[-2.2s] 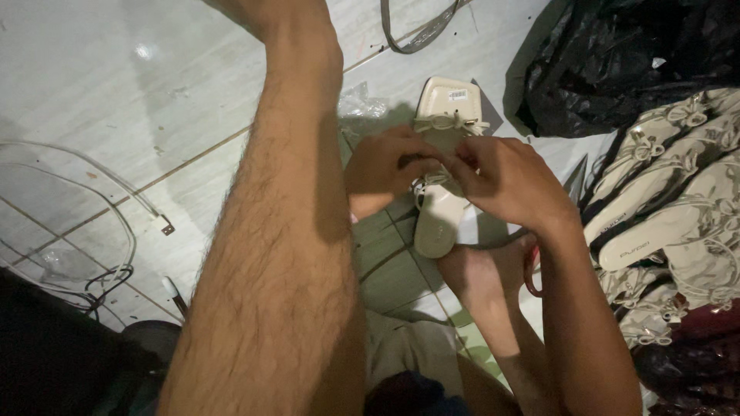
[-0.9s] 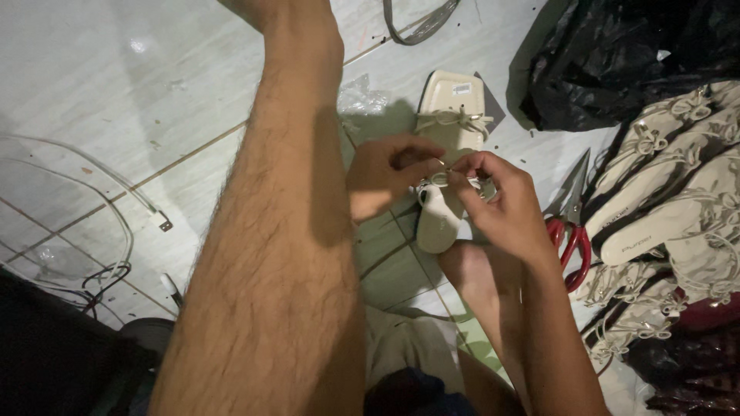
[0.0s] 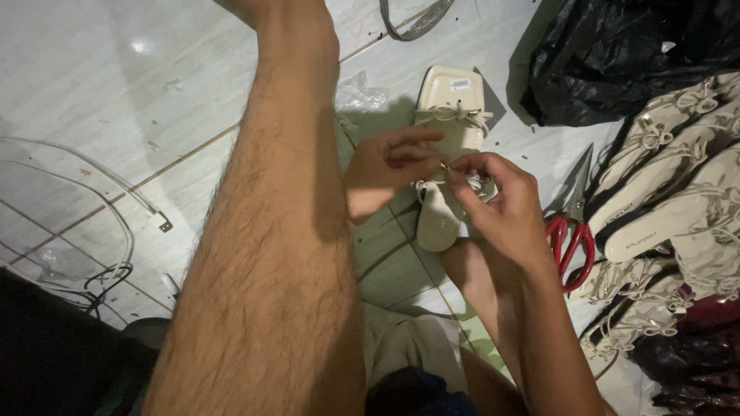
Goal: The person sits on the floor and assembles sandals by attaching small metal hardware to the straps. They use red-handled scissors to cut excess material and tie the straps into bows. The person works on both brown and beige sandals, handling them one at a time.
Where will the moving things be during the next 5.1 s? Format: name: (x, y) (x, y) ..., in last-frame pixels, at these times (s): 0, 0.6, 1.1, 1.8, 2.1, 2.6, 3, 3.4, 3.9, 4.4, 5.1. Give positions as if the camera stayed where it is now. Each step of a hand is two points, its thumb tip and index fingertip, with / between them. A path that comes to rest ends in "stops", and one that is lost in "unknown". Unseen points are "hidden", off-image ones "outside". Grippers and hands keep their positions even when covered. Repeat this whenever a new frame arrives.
left hand: (432, 166)/(439, 135) (435, 170)/(437, 147) (433, 169)/(437, 151) (427, 164)/(429, 146) (432, 171)/(439, 160) (432, 169)/(441, 161) (435, 169)/(442, 161) (435, 173)/(442, 163) (427, 178)/(438, 166) (436, 167)/(439, 157) (438, 173)/(434, 165)
right hand: (456, 181)/(457, 167) (455, 182)/(456, 173) (457, 187)/(458, 161) (457, 185)/(459, 169) (456, 182)/(459, 168) (455, 184)/(459, 166) (458, 186)/(462, 170) (452, 187)/(450, 171) (458, 203)/(459, 190) (458, 196)/(461, 183) (454, 192)/(459, 176)

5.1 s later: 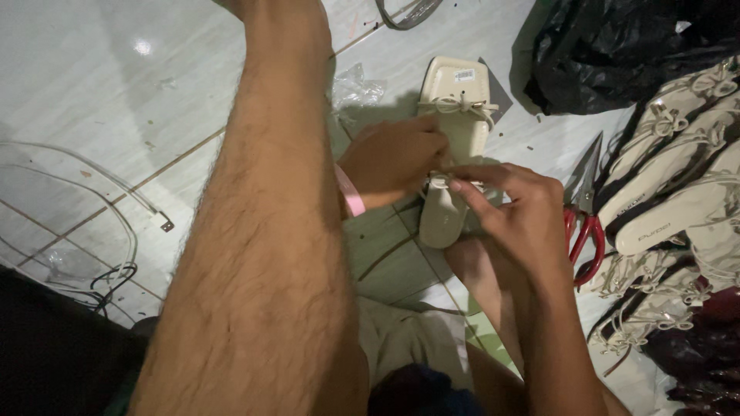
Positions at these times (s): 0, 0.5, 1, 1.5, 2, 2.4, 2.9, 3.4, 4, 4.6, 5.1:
left hand: (441, 165)/(437, 156) (451, 167)/(442, 162) (444, 171)/(448, 167) (436, 158)/(441, 145) (436, 171)/(443, 153) (441, 175)/(447, 160) (440, 176)/(449, 160) (441, 179)/(448, 159) (441, 181)/(443, 165) (445, 176)/(450, 162) (443, 178)/(453, 164)
right hand: (457, 184)/(462, 167) (456, 185)/(460, 170) (458, 185)/(462, 171) (456, 181)/(463, 168) (455, 180)/(462, 167) (454, 182)/(460, 169) (457, 183)/(462, 170) (459, 193)/(463, 177) (455, 191)/(460, 179) (460, 193)/(464, 175) (458, 192)/(462, 183)

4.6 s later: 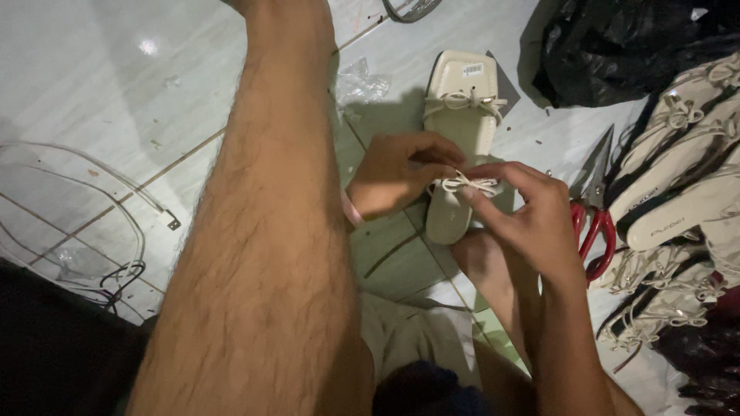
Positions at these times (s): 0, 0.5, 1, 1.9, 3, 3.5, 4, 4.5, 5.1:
beige cord bow: (466, 184) (466, 187) (465, 186) (463, 183) (458, 184) (457, 172) (460, 171) (443, 169) (438, 173)
small metal cord tip: hidden (547, 175) (547, 175) (547, 175) (547, 175) (547, 175) (541, 159) (535, 143) (494, 174)
left hand: (451, 171)/(457, 157) (449, 174)/(460, 159) (451, 176)/(459, 162) (449, 170)/(452, 163) (446, 172)/(446, 164) (463, 190)/(468, 150) (471, 178)/(474, 160) (455, 181)/(464, 169) (452, 181)/(457, 169)
right hand: (467, 189)/(471, 170) (465, 188)/(469, 179) (466, 187)/(469, 176) (465, 182)/(471, 171) (455, 180)/(457, 165) (559, 174)/(572, 156) (549, 169)/(556, 157) (543, 151)/(541, 140) (508, 163)/(508, 150)

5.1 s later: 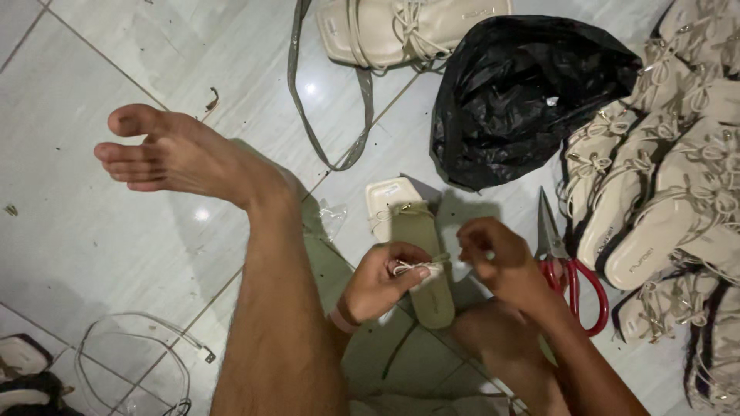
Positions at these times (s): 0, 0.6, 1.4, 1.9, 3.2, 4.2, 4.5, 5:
small metal cord tip: (461, 255) (444, 258) hidden hidden hidden hidden hidden hidden
left hand: (423, 271)/(427, 260) (425, 273)/(427, 257) (429, 276)/(423, 244) (431, 277)/(428, 246) (424, 273)/(424, 269) (424, 278)/(421, 258) (425, 290)/(421, 265) (427, 284)/(423, 265)
right hand: (467, 244)/(466, 233) (452, 269)/(456, 245) (450, 270)/(441, 245) (447, 276)/(434, 258) (442, 269)/(442, 233) (442, 276)/(432, 260) (444, 280)/(431, 266) (439, 279)/(436, 233)

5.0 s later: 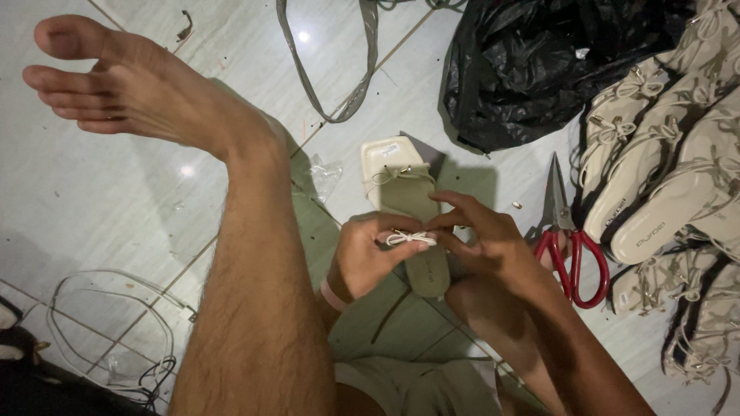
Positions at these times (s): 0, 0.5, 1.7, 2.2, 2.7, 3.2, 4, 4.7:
small metal cord tip: (517, 206) (517, 206) (517, 206) (517, 206) (517, 206) (493, 202) (431, 235) hidden
right hand: (436, 241)/(435, 192) (438, 234)/(438, 191) (434, 240)/(431, 214) (438, 241)/(428, 222) (513, 215)/(517, 195) (509, 215)/(494, 194) (447, 244)/(438, 226) (456, 253)/(436, 237)

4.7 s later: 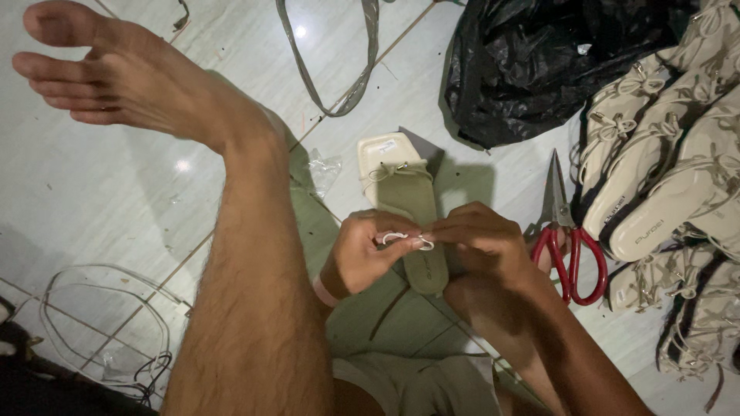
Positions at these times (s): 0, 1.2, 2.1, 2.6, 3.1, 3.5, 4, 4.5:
beige cord bow: (409, 239) (412, 243) (422, 242) (429, 242) (429, 242) (432, 243) (434, 248) (438, 246)

